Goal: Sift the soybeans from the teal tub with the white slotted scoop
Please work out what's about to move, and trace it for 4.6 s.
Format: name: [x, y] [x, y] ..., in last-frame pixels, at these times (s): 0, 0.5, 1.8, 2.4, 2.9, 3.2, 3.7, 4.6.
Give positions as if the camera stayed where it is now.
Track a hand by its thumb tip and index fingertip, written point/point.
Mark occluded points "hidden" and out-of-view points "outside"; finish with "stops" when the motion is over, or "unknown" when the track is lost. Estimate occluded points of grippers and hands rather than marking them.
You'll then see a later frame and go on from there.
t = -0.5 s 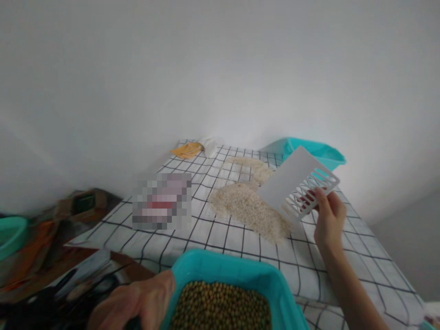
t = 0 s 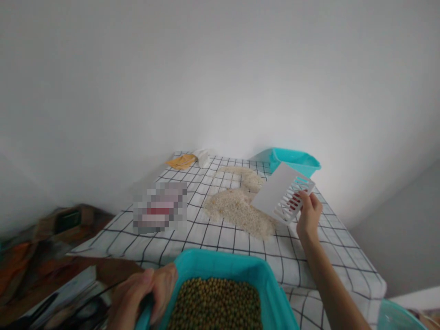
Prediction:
teal tub of soybeans: [217, 301] [220, 302] [219, 316] [226, 322] outside outside [223, 324] [221, 319]
white slotted scoop: [284, 193] [279, 196] [268, 199] [266, 201] [272, 201] [282, 211] [283, 214] [262, 222]
left hand: [172, 265]/[164, 304] [163, 272]/[159, 325] [164, 272]/outside [166, 268]/outside [166, 273]/outside [164, 275]/outside stops
right hand: [300, 192]/[297, 195] [294, 192]/[293, 195] [285, 195]/[285, 199] [282, 196]/[280, 200] [291, 205]/[287, 211] [301, 216]/[296, 220] [302, 219]/[296, 224] [279, 221]/[280, 233]

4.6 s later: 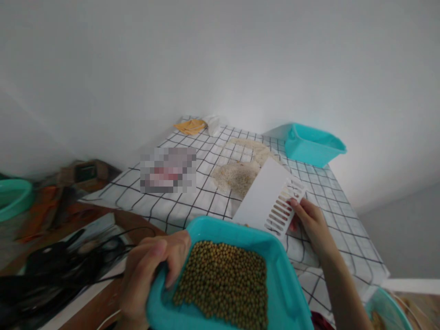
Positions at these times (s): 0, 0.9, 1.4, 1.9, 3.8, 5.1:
teal tub of soybeans: [225, 282] [225, 283] [225, 286] [223, 287] [222, 291] [217, 283]
white slotted scoop: [270, 199] [275, 200] [273, 201] [271, 200] [281, 196] [275, 192]
left hand: [168, 237]/[168, 288] [165, 237]/[165, 290] [166, 243]/[167, 291] [161, 253]/[162, 300] [157, 263]/[161, 301] [156, 264]/[162, 301]

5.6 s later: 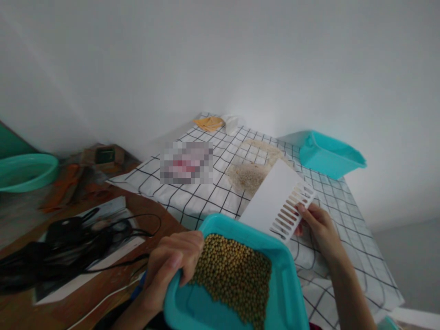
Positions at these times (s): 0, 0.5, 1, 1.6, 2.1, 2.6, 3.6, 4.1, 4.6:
teal tub of soybeans: [232, 278] [232, 279] [233, 276] [233, 276] [234, 275] [240, 267] [234, 240] [231, 245] [228, 250]
white slotted scoop: [278, 202] [278, 200] [275, 200] [281, 192] [288, 189] [285, 189] [279, 160] [274, 166] [277, 167]
left hand: [179, 257]/[177, 290] [180, 256]/[179, 289] [182, 254]/[179, 287] [184, 249]/[181, 286] [186, 236]/[183, 279] [186, 214]/[183, 267] [197, 196]/[185, 244] unknown
right hand: [297, 207]/[295, 218] [298, 207]/[296, 221] [294, 206]/[293, 221] [300, 202]/[296, 213] [306, 200]/[300, 211] [303, 200]/[296, 209] [293, 167]/[291, 177] [288, 170]/[285, 182] [292, 170]/[289, 182]

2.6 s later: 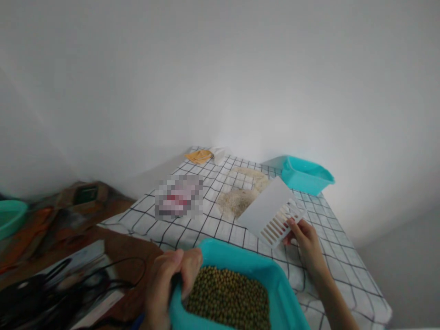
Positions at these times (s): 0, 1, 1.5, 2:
teal tub of soybeans: [234, 295] [227, 269] [225, 276] [223, 282]
white slotted scoop: [272, 212] [263, 186] [259, 191] [261, 192]
left hand: [182, 248]/[180, 305] [191, 229]/[181, 281] unknown
right hand: [287, 220]/[284, 230] [274, 191]/[275, 200] [271, 194]/[271, 205] [274, 194]/[274, 204]

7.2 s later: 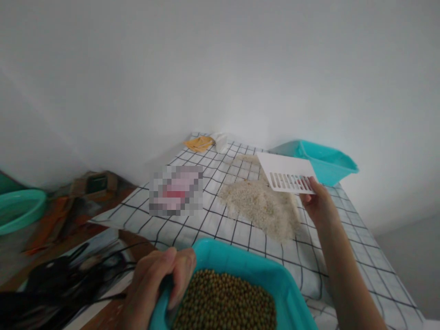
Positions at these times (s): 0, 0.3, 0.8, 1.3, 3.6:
white slotted scoop: [287, 173] [296, 169] [300, 168] [293, 177] [289, 186]
right hand: [309, 177]/[305, 182] [307, 179]/[311, 176] [306, 181]/[314, 174] [302, 181]/[308, 182] [299, 180]/[298, 179]

